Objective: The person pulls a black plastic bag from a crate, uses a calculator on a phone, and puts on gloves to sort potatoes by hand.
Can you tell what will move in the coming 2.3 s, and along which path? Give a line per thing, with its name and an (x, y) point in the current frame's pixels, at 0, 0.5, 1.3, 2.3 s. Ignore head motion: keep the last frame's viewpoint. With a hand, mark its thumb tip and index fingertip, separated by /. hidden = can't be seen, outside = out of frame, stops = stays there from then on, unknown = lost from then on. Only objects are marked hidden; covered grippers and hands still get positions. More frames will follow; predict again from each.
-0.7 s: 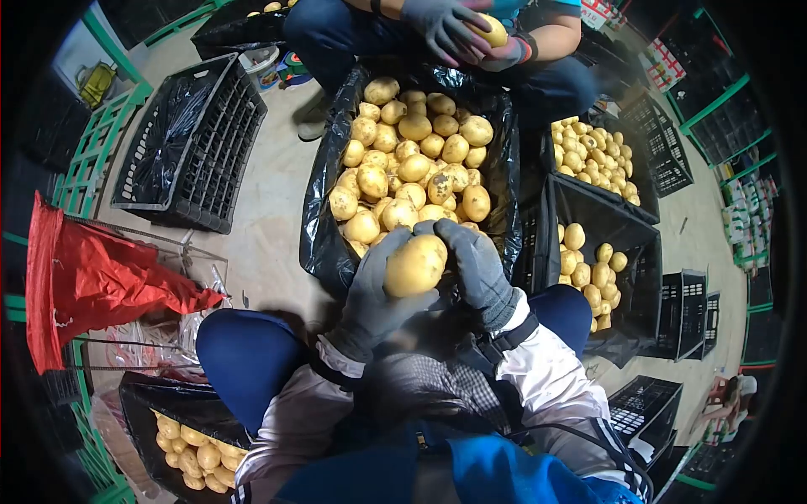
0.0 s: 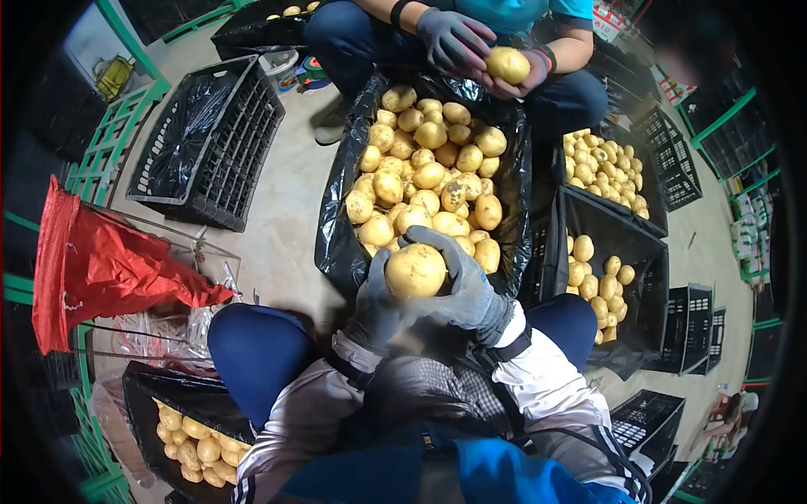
large yellow potato: (415, 271) (434, 265) (410, 279) (389, 294)
left hand: (428, 290)/(409, 257) (409, 261)/(436, 261) (363, 271)/(386, 255) (399, 308)/(391, 255)
right hand: (411, 309)/(416, 234) (424, 287)/(428, 230) (402, 314)/(417, 243) (430, 288)/(428, 245)

